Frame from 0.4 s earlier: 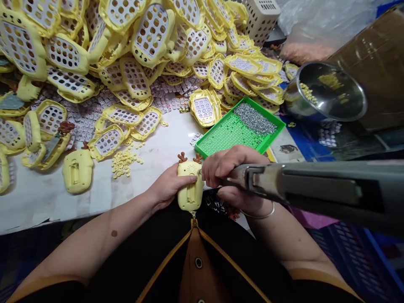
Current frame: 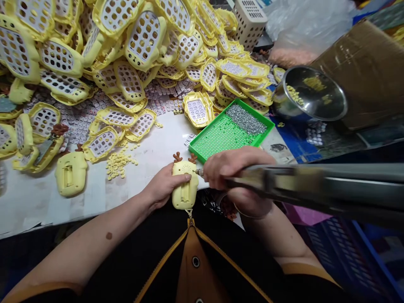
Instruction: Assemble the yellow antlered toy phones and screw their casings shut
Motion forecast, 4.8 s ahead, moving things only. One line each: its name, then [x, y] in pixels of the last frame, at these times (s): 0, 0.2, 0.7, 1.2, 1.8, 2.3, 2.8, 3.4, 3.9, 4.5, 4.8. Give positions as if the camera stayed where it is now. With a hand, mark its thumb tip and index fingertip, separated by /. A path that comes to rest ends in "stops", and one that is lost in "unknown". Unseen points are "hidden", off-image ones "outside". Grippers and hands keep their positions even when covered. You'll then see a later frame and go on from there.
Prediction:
yellow antlered toy phone: [184, 184] [185, 182] [186, 180] [187, 184] [185, 186] [184, 187] [187, 188] [178, 168] [182, 166] [178, 164] [178, 164]
electric screwdriver: hidden [337, 176] [347, 159] [337, 166] [292, 175] [284, 174] [315, 196] [367, 171] [360, 158] [323, 199] [309, 199]
left hand: [196, 176]/[191, 167] [194, 173]/[190, 166] [197, 171]/[190, 165] [197, 182]/[193, 171] [196, 183]/[195, 174] [194, 182]/[194, 178] [199, 185]/[197, 180] [180, 160]/[177, 152] [188, 166]/[181, 152] [185, 161]/[175, 149] [186, 162]/[176, 150]

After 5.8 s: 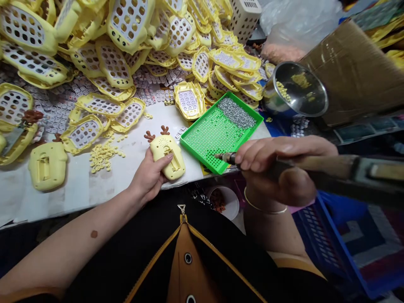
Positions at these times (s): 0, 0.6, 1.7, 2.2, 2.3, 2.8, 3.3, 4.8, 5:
yellow antlered toy phone: [168, 157] [168, 155] [169, 158] [166, 158] [156, 157] [133, 193] [143, 181] hidden hidden
electric screwdriver: [328, 174] [327, 145] [239, 215] [316, 223] [303, 223] [233, 221] stops
yellow antlered phone back casing with circuit board: [48, 166] [48, 166] [48, 166] [48, 166] [48, 166] [48, 166] [48, 166] [48, 166] [52, 174]
left hand: [176, 155]/[165, 143] [175, 154]/[165, 143] [171, 153]/[165, 144] [165, 153]/[160, 145] [152, 150]/[154, 146] [121, 209]/[130, 175] [135, 209]/[126, 193] [9, 267]/[33, 247] [49, 176]/[13, 163]
right hand: [285, 174]/[280, 162] [258, 142]/[260, 137] [173, 211]/[184, 207] [238, 244]/[233, 195] unknown

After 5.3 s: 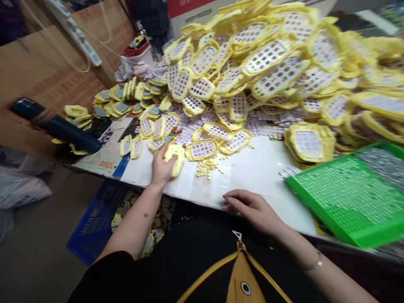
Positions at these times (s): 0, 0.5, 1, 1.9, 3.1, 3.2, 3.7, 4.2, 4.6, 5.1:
yellow antlered phone back casing with circuit board: [175, 159] [186, 156] [210, 166] [226, 185] [214, 171] [218, 174] [220, 171] [231, 173] [235, 174] [237, 178]
yellow phone front casing with keypad: [308, 141] [308, 141] [308, 141] [308, 141] [240, 172] [244, 183] [245, 181] [235, 177] [243, 177] [243, 180]
left hand: [175, 157]/[165, 144] [186, 157]/[194, 148] [201, 147]/[225, 157] [218, 165]/[244, 185] [211, 154]/[221, 148] [216, 156]/[230, 158] [226, 156]/[230, 157] [252, 168]/[240, 163] [255, 175]/[247, 163] [255, 171]/[245, 163]
right hand: [224, 198]/[221, 200] [213, 173]/[213, 159] [236, 157]/[234, 149] [238, 154]/[232, 154] [253, 181]/[250, 157] [267, 173]/[233, 174] [257, 191]/[235, 176] [235, 188]/[233, 166] [240, 195]/[233, 172] [248, 182]/[238, 185]

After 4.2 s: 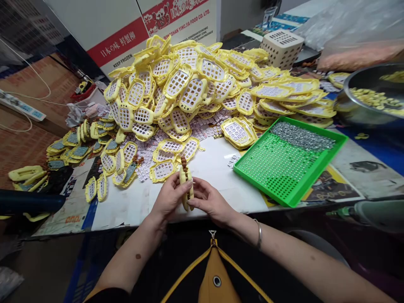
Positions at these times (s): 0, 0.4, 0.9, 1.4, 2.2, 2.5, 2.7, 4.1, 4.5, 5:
yellow antlered phone back casing with circuit board: [184, 188] [188, 188] [192, 191] [196, 188] [201, 182] [203, 181] [185, 175] [201, 186] [196, 183] [193, 185]
yellow phone front casing with keypad: [191, 189] [194, 189] [197, 191] [197, 191] [201, 185] [203, 184] hidden hidden hidden hidden
left hand: [192, 180]/[190, 176] [191, 188]/[194, 174] [194, 182]/[193, 175] [200, 192]/[199, 183] [195, 189]/[195, 176] [199, 191]/[198, 178] [182, 179]/[183, 171] [194, 191]/[199, 179] [192, 190]/[196, 177] [189, 191]/[190, 178]
right hand: [188, 202]/[188, 179] [191, 208]/[189, 185] [196, 192]/[197, 195] [203, 192]/[198, 185] [212, 182]/[214, 176] [213, 180]/[214, 172] [193, 191]/[197, 177] [204, 187]/[205, 183] [201, 184]/[198, 174] [201, 184]/[198, 178]

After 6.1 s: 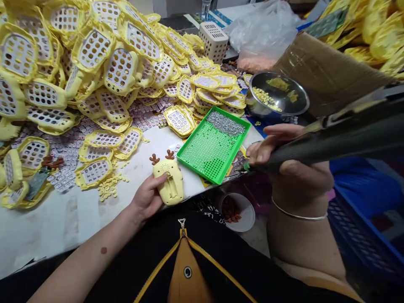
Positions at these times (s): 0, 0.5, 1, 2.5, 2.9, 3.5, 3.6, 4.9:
electric screwdriver: [331, 143] [278, 136] [275, 136] hidden [262, 174] hidden [259, 158] [269, 143]
yellow antlered phone back casing with circuit board: [169, 181] [170, 180] [170, 179] [169, 185] [174, 187] [168, 189] [166, 189] [169, 185]
left hand: [169, 173]/[173, 166] [172, 172]/[172, 164] [172, 172]/[173, 168] [171, 174]/[175, 169] [177, 176]/[180, 172] [167, 175]/[172, 173] [166, 179]/[169, 172] [173, 181]/[173, 171]
right hand: [282, 165]/[263, 131] [237, 147]/[240, 136] [228, 147]/[235, 137] unknown

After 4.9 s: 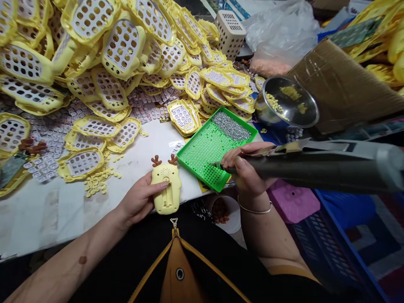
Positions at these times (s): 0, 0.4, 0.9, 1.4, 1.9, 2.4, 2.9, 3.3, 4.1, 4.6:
electric screwdriver: [309, 166] [313, 167] [236, 228] [215, 216] hidden [332, 175] [313, 162] [288, 224] [259, 217] [337, 200]
yellow antlered phone back casing with circuit board: [166, 187] [165, 188] [166, 203] [162, 204] [163, 200] [162, 182] [162, 179] [159, 175] stops
left hand: [171, 184]/[171, 172] [172, 182]/[171, 171] [175, 201]/[175, 190] [172, 203]/[171, 195] [171, 195]/[172, 185] [161, 170]/[165, 163] [163, 171]/[166, 164] [158, 168]/[159, 160] [161, 168]/[162, 161] [158, 167]/[159, 159]
right hand: [235, 160]/[244, 151] [240, 162]/[251, 152] [188, 226]/[190, 210] [147, 219]/[160, 212] [190, 230]/[194, 221] [246, 163]/[256, 154] [237, 160]/[241, 151] [237, 222]/[246, 206] [175, 216]/[192, 209] [262, 189]/[272, 180]

